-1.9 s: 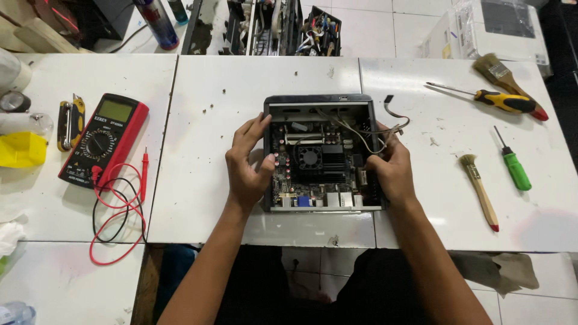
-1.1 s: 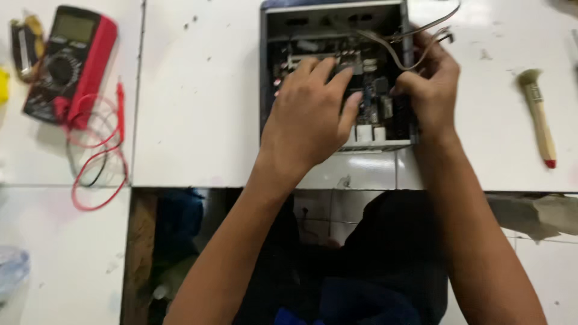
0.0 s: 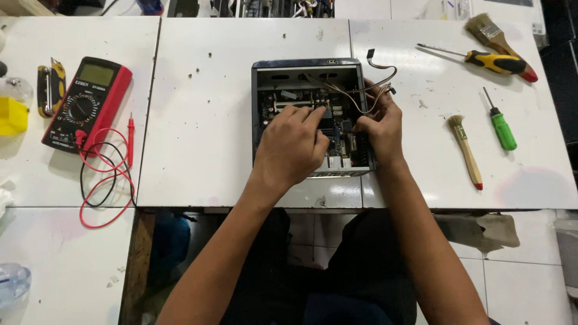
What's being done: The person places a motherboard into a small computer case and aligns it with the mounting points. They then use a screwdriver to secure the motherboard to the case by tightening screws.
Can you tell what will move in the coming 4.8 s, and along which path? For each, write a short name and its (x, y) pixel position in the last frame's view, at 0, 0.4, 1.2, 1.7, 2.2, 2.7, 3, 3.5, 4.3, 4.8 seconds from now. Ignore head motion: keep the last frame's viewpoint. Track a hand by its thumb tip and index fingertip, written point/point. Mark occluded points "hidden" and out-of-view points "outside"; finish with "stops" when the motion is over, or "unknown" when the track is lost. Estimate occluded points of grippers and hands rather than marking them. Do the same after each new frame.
left hand: (319, 132)/(323, 109) (329, 127)/(326, 102) (330, 133)/(322, 113) (327, 136)/(325, 108) (329, 139)/(325, 112) (328, 140)/(325, 115) (329, 138)/(324, 113) (328, 138)/(324, 111) (317, 133)/(324, 107) (314, 132)/(325, 105)

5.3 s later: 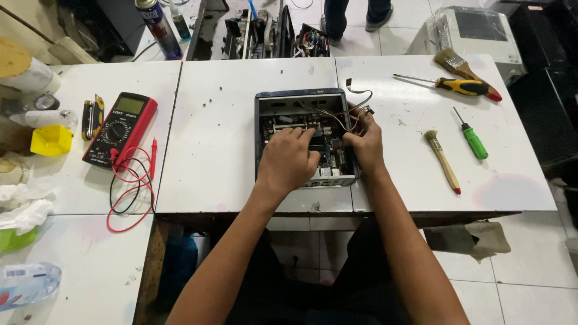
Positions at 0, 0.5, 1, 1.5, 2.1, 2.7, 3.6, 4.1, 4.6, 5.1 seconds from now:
small black computer case: (304, 137) (304, 138) (304, 139) (304, 138) (303, 138) (303, 138) (304, 138) (305, 137) (302, 140) (307, 156)
motherboard with black cooling fan: (302, 145) (302, 147) (303, 148) (303, 147) (302, 147) (302, 147) (304, 147) (304, 146) (301, 148) (299, 163)
left hand: (310, 152)/(313, 131) (311, 155)/(312, 131) (311, 156)/(312, 132) (310, 155)/(311, 131) (310, 154)/(311, 132) (310, 155)/(311, 131) (310, 154)/(311, 131) (311, 154)/(312, 131) (313, 156)/(315, 133) (342, 202)/(319, 151)
right hand: (342, 145)/(346, 106) (341, 144)/(345, 105) (339, 145)/(345, 104) (341, 144)/(345, 104) (340, 144)/(345, 105) (339, 143)/(345, 104) (340, 144)/(346, 104) (341, 143)/(345, 103) (339, 141)/(346, 103) (346, 129)/(347, 109)

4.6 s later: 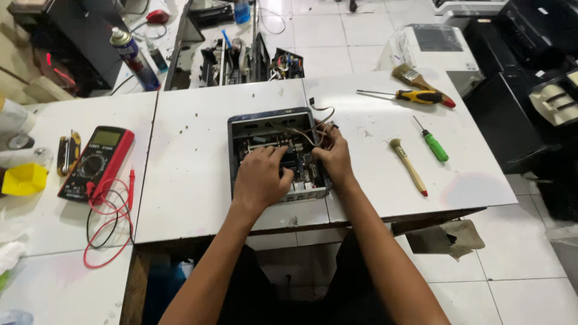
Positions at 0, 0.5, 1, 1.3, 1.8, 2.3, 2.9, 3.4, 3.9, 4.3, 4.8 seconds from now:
small black computer case: (275, 157) (279, 171) (275, 175) (266, 174) (275, 171) (284, 180) (274, 178) stops
motherboard with black cooling fan: (274, 164) (269, 179) (274, 178) (269, 176) (277, 172) (284, 181) (270, 185) (273, 193) (273, 192) stops
left hand: (285, 171)/(286, 149) (312, 212)/(289, 166) (289, 207)/(295, 171) (275, 163)/(284, 170) (291, 171)/(289, 162) (314, 217)/(296, 170) (308, 230)/(288, 171) (312, 242)/(300, 188) (307, 230)/(297, 185) (311, 234)/(295, 183) (301, 231)/(294, 179)
right hand: (311, 155)/(313, 119) (314, 143)/(315, 124) (247, 93)/(262, 93) (217, 99)/(223, 104) (175, 131)/(175, 131) (186, 123)/(186, 118) (269, 135)/(268, 130) (292, 142)/(276, 124) (292, 140)/(277, 124) (283, 137)/(274, 125) (278, 137)/(276, 123)

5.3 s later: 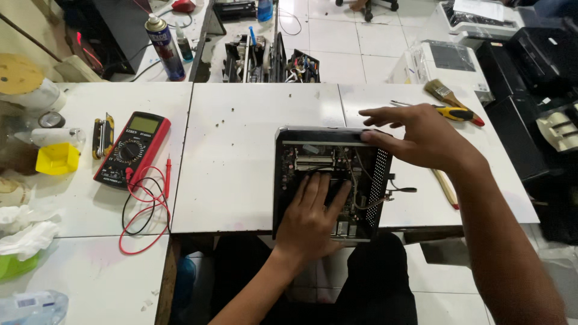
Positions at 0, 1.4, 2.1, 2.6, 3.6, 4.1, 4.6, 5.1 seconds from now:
left hand: (340, 240)/(351, 185) (350, 242)/(350, 180) (350, 235)/(351, 182) (349, 240)/(353, 181) (345, 241)/(354, 185) (343, 242)/(352, 187) (350, 239)/(352, 188) (352, 240)/(352, 185)
right hand: (370, 138)/(364, 118) (383, 131)/(372, 124) (394, 132)/(379, 121) (392, 135)/(377, 122) stops

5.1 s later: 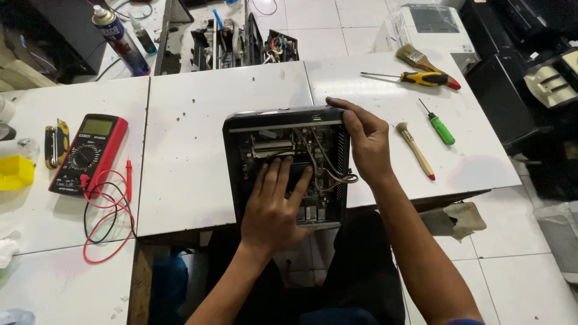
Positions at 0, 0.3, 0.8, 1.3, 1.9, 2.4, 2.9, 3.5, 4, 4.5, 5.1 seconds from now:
small black computer case: (287, 168) (288, 164) (283, 163) (284, 160) (288, 155) (287, 158) (287, 167) (286, 162) stops
left hand: (321, 225)/(311, 168) (310, 224)/(309, 163) (316, 213)/(301, 143) (317, 211)/(298, 144) (330, 205)/(303, 139) (327, 202)/(311, 143) (303, 180)/(285, 141) (296, 212)/(286, 150) (294, 201)/(290, 138) (305, 214)/(286, 144) (300, 207)/(277, 173)
right hand: (346, 112)/(331, 99) (337, 103)/(323, 96) (335, 161)/(324, 135) (409, 304)/(412, 316) (439, 268)/(437, 276) (445, 241)/(444, 210) (347, 182)/(332, 163) (307, 209)/(291, 158) (304, 209)/(289, 148) stops

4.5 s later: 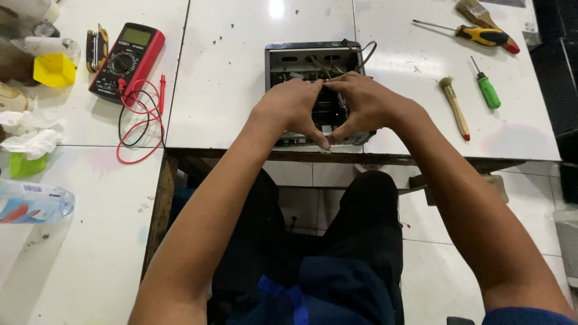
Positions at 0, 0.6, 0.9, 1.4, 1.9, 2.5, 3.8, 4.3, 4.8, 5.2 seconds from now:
left hand: (329, 150)/(320, 81) (324, 145)/(306, 109) (319, 150)/(305, 111) (318, 149)/(305, 111) (319, 147)/(315, 96) (328, 147)/(331, 76) (339, 126)/(328, 91) (338, 123)/(327, 88) (333, 125)/(330, 89) (333, 132)/(336, 88)
right hand: (325, 148)/(322, 84) (325, 147)/(321, 85) (325, 145)/(319, 85) (323, 148)/(322, 93) (389, 73)/(388, 61) (410, 113)/(412, 109) (413, 115)/(411, 110) (405, 111)/(404, 108) (357, 126)/(353, 130) (360, 130)/(358, 115)

